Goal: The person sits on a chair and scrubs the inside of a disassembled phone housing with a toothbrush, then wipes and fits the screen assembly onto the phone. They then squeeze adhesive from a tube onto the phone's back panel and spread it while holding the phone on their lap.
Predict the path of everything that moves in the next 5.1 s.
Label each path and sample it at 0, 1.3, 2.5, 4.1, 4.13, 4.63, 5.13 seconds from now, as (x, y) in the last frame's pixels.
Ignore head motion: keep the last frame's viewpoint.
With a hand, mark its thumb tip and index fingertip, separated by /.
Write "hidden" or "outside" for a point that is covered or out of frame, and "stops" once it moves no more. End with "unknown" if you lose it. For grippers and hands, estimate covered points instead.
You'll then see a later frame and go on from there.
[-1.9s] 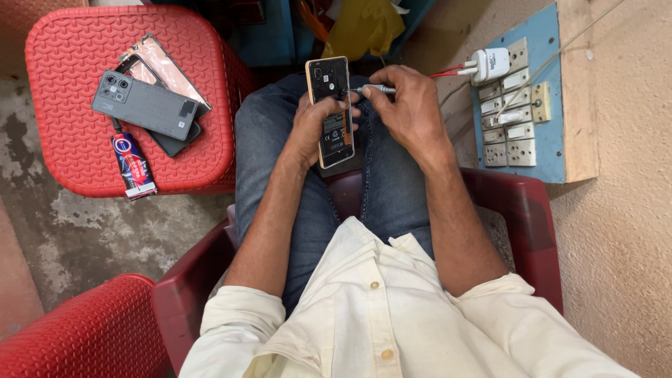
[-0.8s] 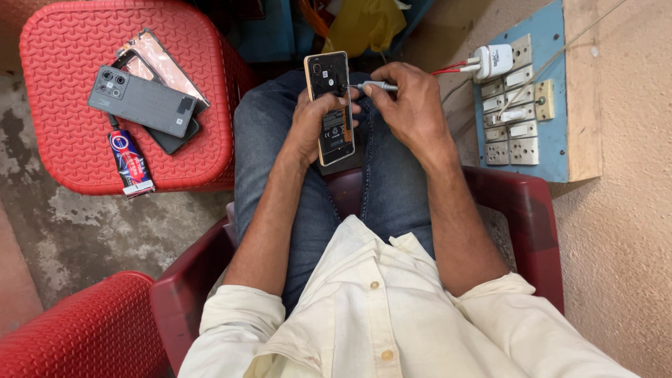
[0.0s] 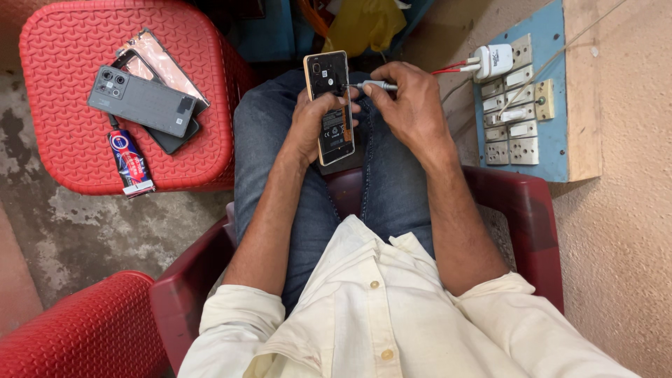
gold-edged phone with exposed battery: (330, 108) (330, 108) (331, 108) (335, 115) (336, 117) (326, 152) (330, 165)
small silver precision screwdriver: (376, 85) (376, 85) (376, 85) (379, 93) (379, 95) (368, 139) (375, 141)
left hand: (338, 101)/(348, 86) (338, 100)/(348, 84) (338, 101)/(348, 85) (346, 105)/(355, 90) (347, 106)/(357, 91) (336, 142)/(352, 132) (338, 145)/(347, 135)
right hand: (367, 86)/(376, 76) (366, 84)/(374, 75) (368, 85)/(375, 76) (372, 91)/(379, 81) (373, 93)/(381, 83) (365, 138)/(373, 131) (368, 137)/(380, 138)

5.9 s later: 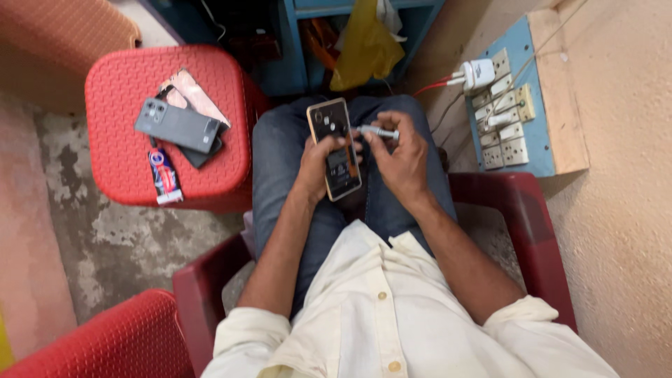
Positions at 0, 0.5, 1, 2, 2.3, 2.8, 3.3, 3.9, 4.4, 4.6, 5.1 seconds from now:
small silver precision screwdriver: (374, 131) (379, 135) (385, 131) (387, 133) (385, 133) (383, 133) (383, 134) (388, 133) (379, 138) (375, 138) (363, 133)
right hand: (369, 133)/(382, 118) (373, 138)/(386, 121) (378, 134)/(395, 114) (380, 136)/(393, 119) (379, 135)/(392, 119) (378, 136)/(390, 119) (377, 137)/(387, 122) (384, 134)/(394, 119) (375, 139)/(384, 126) (372, 140)/(380, 128) (360, 140)/(364, 131)

